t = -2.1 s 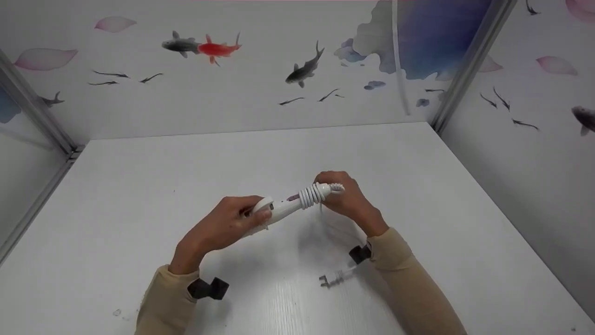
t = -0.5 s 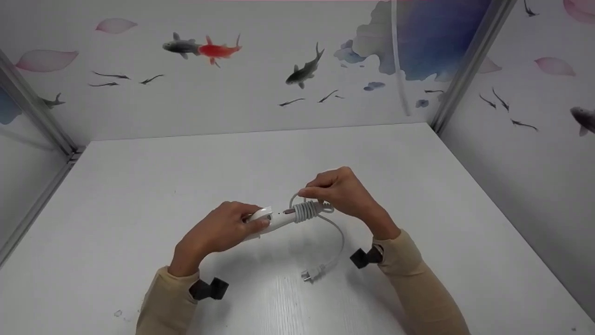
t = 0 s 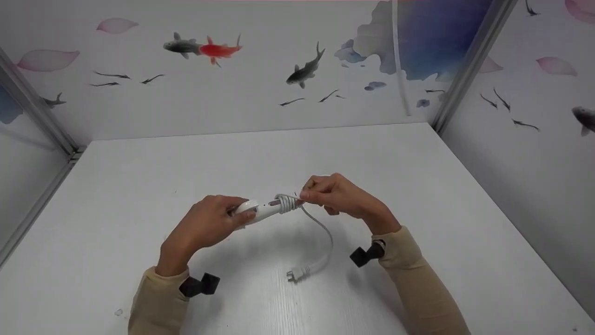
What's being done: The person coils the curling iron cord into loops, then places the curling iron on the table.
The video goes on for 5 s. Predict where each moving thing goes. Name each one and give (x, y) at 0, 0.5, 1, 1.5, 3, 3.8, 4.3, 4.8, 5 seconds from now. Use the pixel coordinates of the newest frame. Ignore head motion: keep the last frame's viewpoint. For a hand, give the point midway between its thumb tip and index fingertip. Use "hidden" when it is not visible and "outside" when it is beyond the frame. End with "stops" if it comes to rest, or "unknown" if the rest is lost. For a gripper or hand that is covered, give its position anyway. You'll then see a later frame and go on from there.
white curling iron with cord: (267, 210) (259, 186) (256, 175) (265, 187) (277, 216) (284, 194) (278, 189) (271, 180) (269, 180)
left hand: (259, 213) (253, 192) (249, 185) (260, 194) (269, 222) (280, 202) (275, 196) (268, 183) (266, 183)
right hand: (308, 203) (294, 201) (290, 206) (290, 208) (301, 188) (295, 161) (291, 167) (298, 178) (298, 186)

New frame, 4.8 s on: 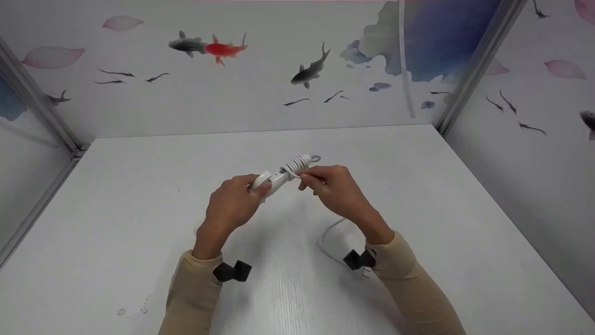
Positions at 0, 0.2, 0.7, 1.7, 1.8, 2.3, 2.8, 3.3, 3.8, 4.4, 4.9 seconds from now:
white curling iron with cord: (276, 181) (274, 181) (276, 179) (295, 204) (297, 207) (302, 219) (298, 210) (288, 192) (285, 186) (280, 179) (278, 175)
left hand: (272, 184) (270, 184) (273, 184) (291, 210) (292, 214) (299, 221) (295, 215) (285, 195) (283, 190) (277, 185) (276, 180)
right hand: (303, 179) (303, 187) (314, 209) (324, 196) (323, 193) (319, 191) (313, 190) (308, 188) (312, 191) (307, 195) (308, 197)

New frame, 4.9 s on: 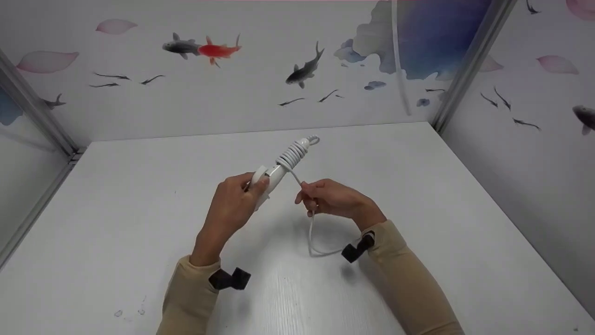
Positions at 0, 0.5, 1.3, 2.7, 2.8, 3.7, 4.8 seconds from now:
white curling iron with cord: (273, 175) (278, 181) (293, 211) (283, 192) (280, 186) (264, 163) (291, 196)
left hand: (270, 180) (274, 185) (289, 218) (280, 198) (276, 193) (259, 174) (286, 201)
right hand: (304, 197) (304, 194) (312, 201) (303, 187) (304, 185) (309, 187) (317, 196)

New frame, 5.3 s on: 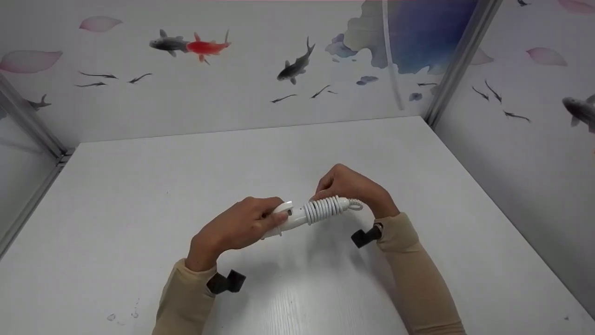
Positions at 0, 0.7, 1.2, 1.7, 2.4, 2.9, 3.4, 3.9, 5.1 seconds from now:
white curling iron with cord: (296, 216) (297, 229) (291, 218) (282, 201) (274, 181) (281, 187) (286, 197) (287, 217) (288, 221)
left hand: (290, 219) (291, 233) (287, 222) (279, 207) (268, 187) (277, 192) (283, 200) (284, 219) (286, 228)
right hand: (318, 204) (309, 210) (303, 203) (302, 195) (298, 199) (302, 206) (303, 207) (306, 214) (295, 198)

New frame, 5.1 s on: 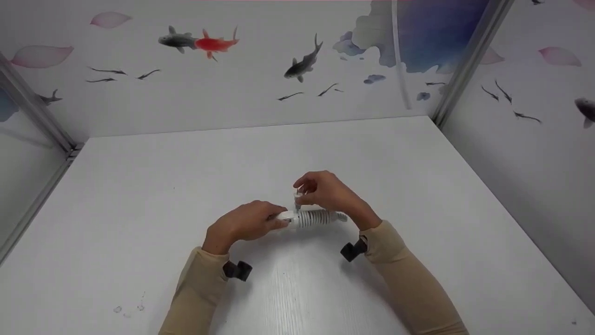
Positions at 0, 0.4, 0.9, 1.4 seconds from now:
white curling iron with cord: (293, 219) (293, 210) (295, 208) (295, 204)
left hand: (291, 225) (292, 218) (293, 209) (295, 203)
right hand: (300, 196) (303, 189) (303, 187) (307, 182)

